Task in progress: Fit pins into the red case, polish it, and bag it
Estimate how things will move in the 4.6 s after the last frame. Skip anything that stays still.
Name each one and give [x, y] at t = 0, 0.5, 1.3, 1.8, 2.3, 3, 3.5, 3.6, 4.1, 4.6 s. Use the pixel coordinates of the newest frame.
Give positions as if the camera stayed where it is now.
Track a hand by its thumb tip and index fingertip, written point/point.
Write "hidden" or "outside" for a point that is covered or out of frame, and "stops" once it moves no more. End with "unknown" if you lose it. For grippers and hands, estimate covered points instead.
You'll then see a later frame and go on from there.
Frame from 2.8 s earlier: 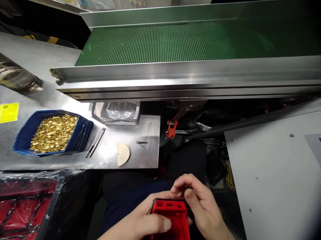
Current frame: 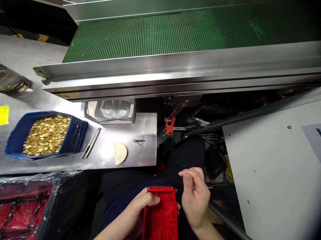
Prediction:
red plastic case with black trim: [160, 215] [160, 217] [157, 222] [157, 215] [164, 215] [168, 223] [169, 226] [169, 226] [167, 226] [166, 221]
small metal nail clipper: [139, 141] [139, 141] [143, 142] [153, 145] [162, 192] [174, 202] [163, 199] [164, 199] [162, 200] [168, 203]
left hand: [160, 199]/[169, 192] [161, 201]/[174, 195] [146, 233]/[168, 198] [150, 214]/[168, 191] [166, 217]/[179, 200] [172, 226]/[180, 209] [171, 225]/[182, 211] [171, 225]/[182, 211] [171, 229]/[180, 214] outside/[176, 205]
right hand: [183, 175]/[176, 176] [196, 164]/[188, 169] [145, 147]/[145, 143] [158, 148]/[155, 149] [170, 201]/[162, 194] [180, 205]/[176, 205] [172, 206]/[165, 193] [173, 205]/[165, 193] [177, 206]/[167, 193] [173, 214]/[167, 206]

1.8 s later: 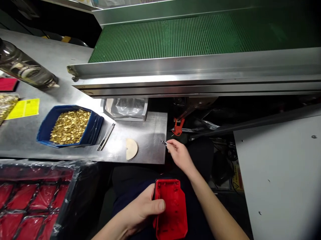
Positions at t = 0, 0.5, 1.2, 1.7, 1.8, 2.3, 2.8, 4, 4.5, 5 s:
red plastic case with black trim: [171, 209] [178, 209] [182, 218] [183, 220] [183, 220] [180, 220] [180, 215] [163, 206] [150, 200] [159, 200]
small metal nail clipper: [165, 143] [176, 187] [188, 198] [176, 194] [177, 194] [175, 195] [180, 199] [164, 148] [150, 138] [150, 138]
left hand: [165, 206]/[179, 188] [182, 211]/[192, 198] [187, 220]/[192, 207] [186, 218]/[194, 209] [186, 219]/[194, 209] [186, 222]/[192, 211] [188, 232]/[188, 202] [155, 200]/[166, 173] [152, 194]/[153, 174] [149, 176]/[160, 173]
right hand: [168, 146]/[166, 147] [182, 198]/[174, 190] [193, 202]/[188, 202] [184, 203]/[177, 190] [185, 202]/[177, 190] [189, 203]/[179, 190] [185, 210]/[178, 202] [164, 151]/[164, 148] [163, 162]/[160, 167] [161, 227]/[165, 223]

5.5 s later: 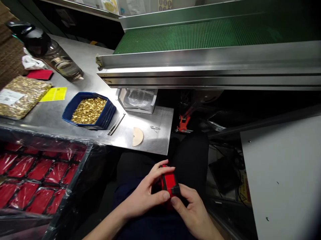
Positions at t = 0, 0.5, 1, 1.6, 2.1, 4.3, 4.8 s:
red plastic case with black trim: [170, 185] [171, 190] [163, 172] [164, 171] [162, 168] hidden [120, 195]
left hand: [170, 193]/[174, 171] [167, 172]/[177, 174] [162, 157]/[168, 160] [159, 161]/[164, 153] [156, 149]/[167, 152] [148, 155]/[156, 152] [106, 178]/[124, 172]
right hand: [171, 199]/[164, 202] [170, 194]/[167, 201] [165, 189]/[163, 184] [168, 170]/[163, 177] [161, 168]/[158, 165] unknown

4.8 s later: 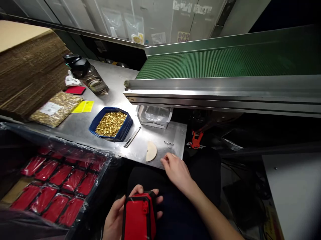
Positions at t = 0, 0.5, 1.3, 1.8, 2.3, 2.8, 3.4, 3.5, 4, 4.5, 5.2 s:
red plastic case with black trim: [139, 217] [147, 227] [159, 227] [159, 227] [156, 227] [157, 225] [158, 226] [156, 225] [158, 225] [155, 225] [149, 222]
beige half-round polishing pad: [151, 151] [158, 157] [162, 232] [163, 234] [165, 235] [167, 228] [161, 231] [162, 217] [161, 232] [164, 229] [150, 149]
left hand: [126, 196]/[143, 191] [137, 190]/[156, 191] [155, 190]/[167, 193] [155, 190]/[166, 195] [153, 189]/[165, 196] [153, 190]/[163, 196] [154, 191]/[164, 198] [154, 190]/[164, 198] [154, 189]/[164, 198] [152, 190]/[163, 196] [137, 199]/[155, 192]
right hand: [161, 160]/[162, 164] [157, 159]/[157, 153] [172, 232]/[176, 235] [173, 234]/[176, 235] [173, 230]/[176, 232] [173, 225]/[176, 227] [168, 234]/[173, 234] [168, 228]/[174, 228] [169, 229]/[173, 230] [167, 228]/[171, 229] [183, 145]/[180, 141]

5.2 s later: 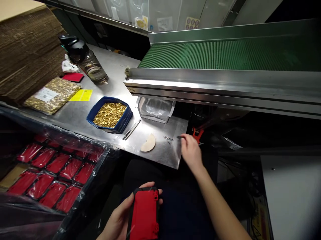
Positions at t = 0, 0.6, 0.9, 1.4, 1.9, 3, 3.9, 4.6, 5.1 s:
red plastic case with black trim: [145, 214] [142, 208] [148, 201] [150, 195] [153, 192] [155, 189] [177, 163] [179, 151] [179, 151]
orange air blow gun: [197, 135] [194, 159] [179, 207] [186, 209] [191, 207] [193, 135] [201, 134] stops
small clear plastic bag: hidden hidden hidden hidden hidden hidden hidden [154, 107] [169, 120]
left hand: [133, 191]/[152, 185] [135, 189]/[144, 175] [141, 185]/[149, 175] [155, 196]/[152, 173] [146, 199]/[147, 166] [142, 177]/[151, 169] [157, 149]/[156, 147] [161, 102]/[158, 102] [167, 121]/[164, 125]
right hand: [183, 141]/[180, 137] [199, 156]/[191, 152] [190, 210]/[190, 205] [191, 219]/[203, 218] [198, 214]/[206, 211] [194, 136]/[195, 132] [175, 162]/[176, 162] [181, 173]/[180, 171] [189, 162]/[184, 163]

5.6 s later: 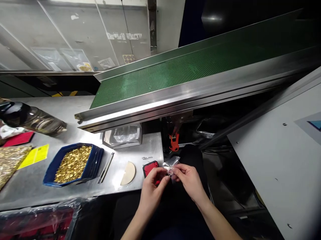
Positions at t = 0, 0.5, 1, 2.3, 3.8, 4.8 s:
red plastic case with black trim: [151, 171] [151, 171] [151, 171] [151, 171] [170, 188] [163, 198]
small clear plastic bag: [171, 167] [179, 183] [177, 179] [141, 208] [165, 180] [164, 194]
left hand: [169, 177]/[168, 172] [176, 181]/[176, 185] [172, 176]/[170, 181] [132, 203]/[131, 217] [160, 192]/[162, 194] [156, 191]/[159, 190]
right hand: [171, 167]/[170, 172] [177, 177]/[177, 183] [173, 180]/[176, 180] [154, 184]/[154, 188] [172, 194]/[172, 196] [166, 207]/[164, 206]

